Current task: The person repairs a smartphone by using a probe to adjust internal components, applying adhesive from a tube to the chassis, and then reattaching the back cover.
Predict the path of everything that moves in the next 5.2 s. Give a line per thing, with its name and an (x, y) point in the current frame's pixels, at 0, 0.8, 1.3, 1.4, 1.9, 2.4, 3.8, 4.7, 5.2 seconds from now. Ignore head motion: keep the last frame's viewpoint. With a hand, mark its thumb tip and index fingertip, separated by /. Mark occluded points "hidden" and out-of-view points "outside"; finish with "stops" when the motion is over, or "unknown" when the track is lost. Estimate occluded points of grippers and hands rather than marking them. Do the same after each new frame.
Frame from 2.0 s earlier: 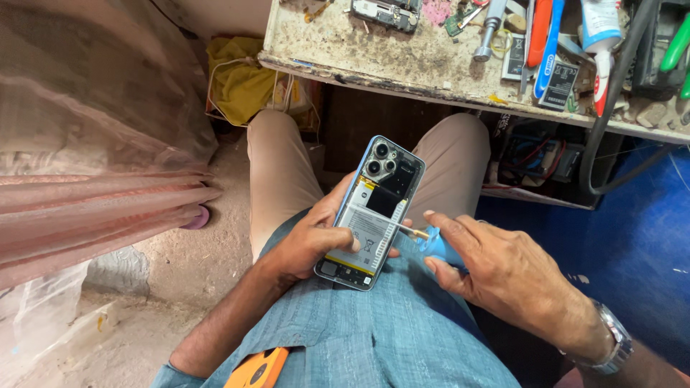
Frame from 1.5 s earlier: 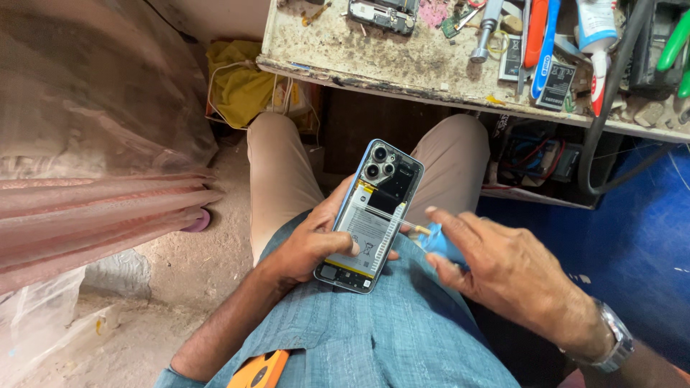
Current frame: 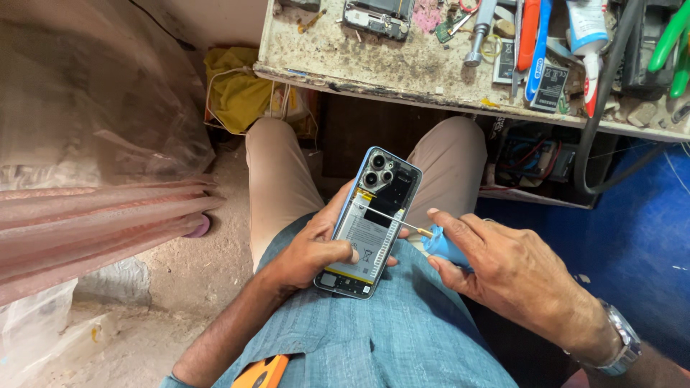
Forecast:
blue rotary tool with metal probe: (444, 246) (442, 248) (446, 244) (444, 251) (448, 244) (446, 239) (453, 230) stops
left hand: (346, 258)/(376, 171) (347, 256)/(372, 167) (348, 257)/(372, 167) (347, 258)/(373, 169) (347, 259)/(372, 169) (348, 258)/(374, 171) (348, 259)/(371, 170) (353, 192)/(367, 200) (365, 198)/(375, 160)
right hand: (435, 266)/(432, 210) (432, 270)/(429, 212) (437, 266)/(435, 208) (431, 271)/(431, 215) (435, 263)/(435, 208) (434, 258)/(436, 203) (441, 250)/(445, 192) (435, 248)/(444, 199) (443, 250)/(437, 203)

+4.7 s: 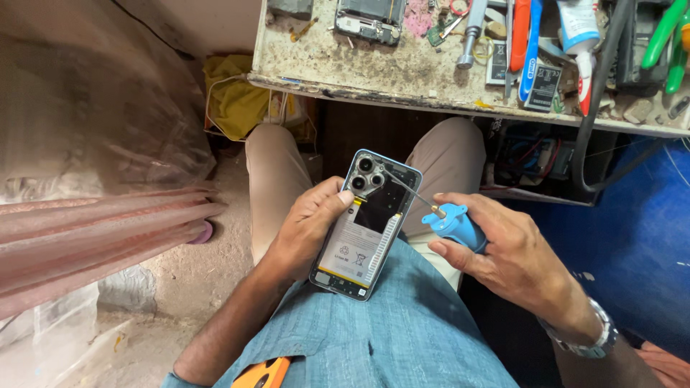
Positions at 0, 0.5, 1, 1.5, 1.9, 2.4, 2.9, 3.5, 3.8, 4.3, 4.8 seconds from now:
blue rotary tool with metal probe: (456, 226) (454, 231) (456, 243) (466, 224) (467, 212) (440, 204) (438, 214) (440, 210) (439, 214) (438, 218) (448, 218)
left hand: (350, 195)/(364, 202) (361, 200)/(370, 163) (360, 205)/(367, 205) (366, 216)/(358, 208) (362, 218)/(332, 159) (362, 212)/(356, 170) stops
right hand: (432, 249)/(440, 200) (440, 250)/(434, 204) (439, 260)/(435, 219) (456, 242)/(449, 199) (453, 231)/(454, 181) (426, 224)/(430, 176) (423, 234)/(426, 185) (427, 233)/(428, 178) (427, 236)/(429, 184) (430, 238)/(430, 190) (437, 237)/(438, 184)

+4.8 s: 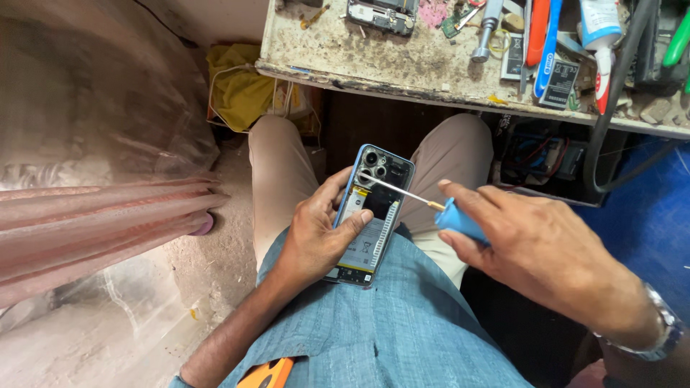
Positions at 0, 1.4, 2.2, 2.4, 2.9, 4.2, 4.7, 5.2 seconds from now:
blue rotary tool with metal probe: (457, 220) (441, 236) stops
right hand: (445, 240)/(447, 184) (424, 259)/(424, 197) stops

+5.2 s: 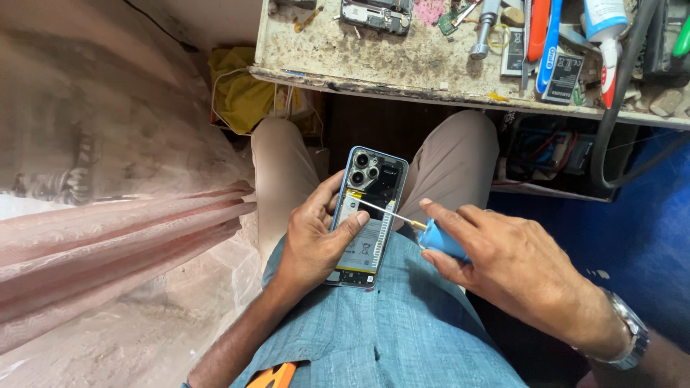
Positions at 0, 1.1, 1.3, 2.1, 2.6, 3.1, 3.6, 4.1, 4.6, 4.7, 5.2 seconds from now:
smartphone with exposed battery: (365, 217) (365, 217) (365, 217) (366, 219) (369, 218) (376, 217) (383, 217) (380, 220) stops
blue rotary tool with metal probe: (439, 239) (436, 237) (439, 231) (439, 234) (444, 231) (472, 211) (444, 204) (440, 207) stops
left hand: (365, 214)/(353, 170) (364, 215)/(353, 169) (365, 216)/(354, 170) (365, 218)/(354, 171) (367, 218)/(355, 171) (371, 218)/(363, 171) (355, 189)/(355, 177) (357, 185)/(345, 193) (323, 183)/(323, 196) (339, 199)/(340, 178) (350, 196)/(351, 198)
right hand: (423, 263)/(422, 198) (419, 258)/(419, 198) (422, 254)/(423, 194) (422, 256)/(424, 194) (425, 255)/(426, 193) (430, 215)/(443, 201) (413, 197)/(430, 174) (407, 204)/(425, 177) (408, 203)/(425, 176) (407, 203)/(424, 176) (407, 206)/(420, 182)

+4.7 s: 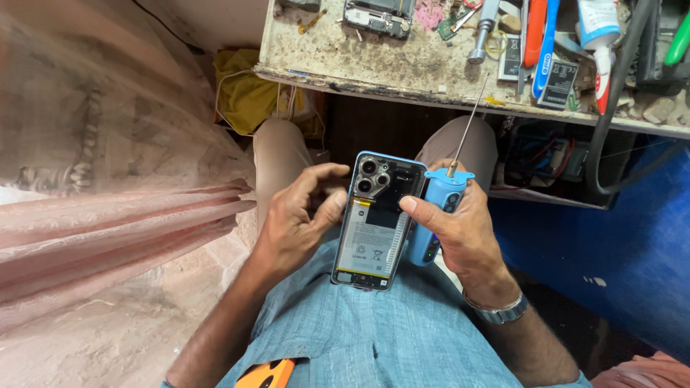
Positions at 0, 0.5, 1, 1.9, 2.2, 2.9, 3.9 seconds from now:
left hand: (340, 199)/(341, 178) (351, 195)/(352, 198) (357, 209)/(367, 194) (348, 196)/(345, 189) (353, 195)/(338, 201) (355, 184)/(345, 183) (361, 193)/(372, 184)
right hand: (407, 204)/(424, 178) (406, 206)/(420, 183) (409, 204)/(421, 181) (401, 205)/(415, 179) (400, 218)/(419, 191) (403, 211)/(425, 185) (419, 193)/(430, 176)

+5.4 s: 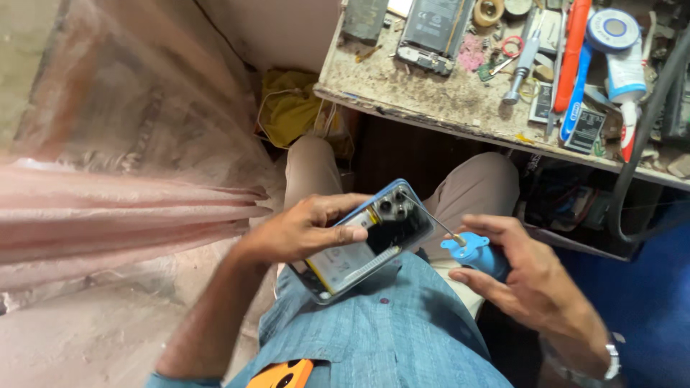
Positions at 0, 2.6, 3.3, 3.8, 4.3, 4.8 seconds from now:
smartphone with exposed battery: (361, 242) hidden (371, 177) (374, 178) (379, 180) (383, 182)
blue rotary tool with metal probe: (475, 253) hidden (456, 213) (484, 252) (484, 268) (486, 269)
left hand: (365, 238)/(381, 208) (443, 252)/(467, 235) (405, 185)/(389, 139) (407, 189)/(393, 161) (413, 197)/(399, 169) (416, 197)/(401, 169)
right hand: (459, 276)/(470, 222) (424, 198)/(426, 182) (442, 189)/(445, 167) (477, 264)/(477, 224) (476, 277)/(475, 245) (477, 278)/(475, 249)

